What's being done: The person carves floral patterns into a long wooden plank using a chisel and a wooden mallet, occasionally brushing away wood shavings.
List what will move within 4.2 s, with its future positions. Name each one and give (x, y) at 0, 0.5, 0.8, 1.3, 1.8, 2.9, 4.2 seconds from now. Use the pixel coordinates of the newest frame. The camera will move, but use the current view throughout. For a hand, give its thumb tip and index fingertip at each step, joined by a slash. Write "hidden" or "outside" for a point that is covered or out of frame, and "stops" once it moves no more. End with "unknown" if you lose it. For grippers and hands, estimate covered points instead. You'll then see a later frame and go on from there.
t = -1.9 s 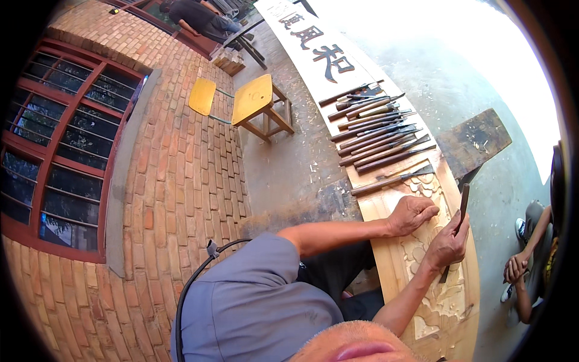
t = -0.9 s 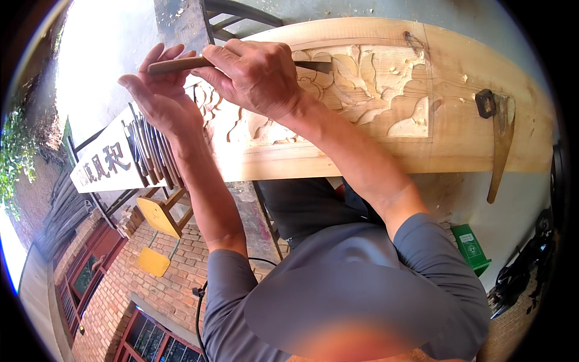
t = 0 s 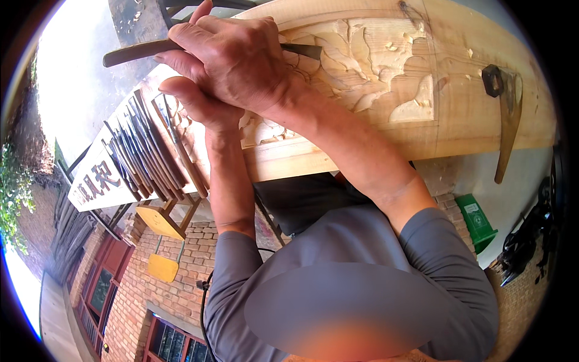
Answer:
flat chisel with dark wooden handle: (213, 46) (214, 43) (209, 37) (219, 35) (242, 36) (235, 37) (244, 63)
left hand: (162, 91)/(188, 27) (172, 86)/(189, 24) (180, 79)/(192, 21) (184, 57)/(209, 19) (206, 42)/(238, 21) (195, 44)/(221, 23) (86, 20)/(194, 0)
right hand: (155, 67)/(184, 46) (153, 67)/(184, 44) (159, 42)/(183, 32) (184, 26)/(189, 32) (210, 25)/(215, 30) (204, 27)/(207, 29) (198, 70)/(221, 62)

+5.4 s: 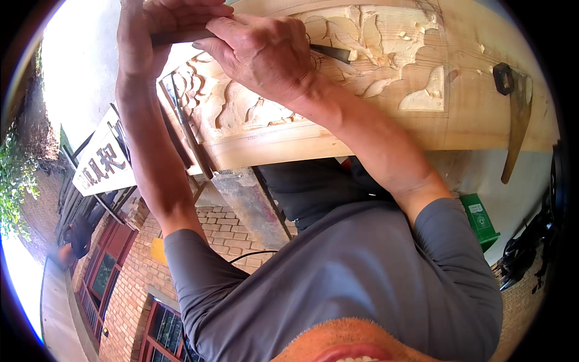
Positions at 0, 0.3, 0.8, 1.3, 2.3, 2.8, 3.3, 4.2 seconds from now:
flat chisel with dark wooden handle: (251, 39) (239, 48) (248, 44) (269, 39) (259, 40) (261, 38) (272, 45) (235, 31)
left hand: outside/(216, 1) (61, 46)/(177, 8) (95, 8)/(204, 8) outside outside unknown
right hand: (200, 47)/(214, 38) (190, 64)/(210, 52) (201, 55)/(216, 45) (216, 46)/(236, 42) (208, 50)/(222, 41) (208, 47)/(231, 43) (217, 48)/(232, 44) (190, 47)/(185, 16)

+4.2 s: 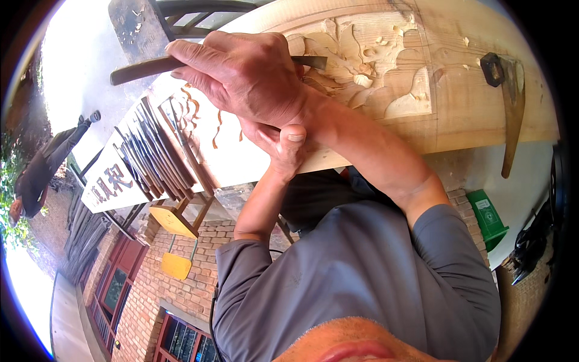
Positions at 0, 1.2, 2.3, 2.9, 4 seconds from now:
flat chisel with dark wooden handle: (219, 62) (228, 61) (233, 61) (236, 60) (476, 124)
left hand: (281, 142)/(250, 78) (280, 97)/(248, 60) (284, 96)/(239, 67) (307, 112)/(236, 65) (410, 131)/(399, 94)
right hand: (180, 79)/(172, 52) (190, 73)/(186, 55) (197, 75)/(196, 54) (197, 76)/(206, 61) (458, 122)/(460, 108)

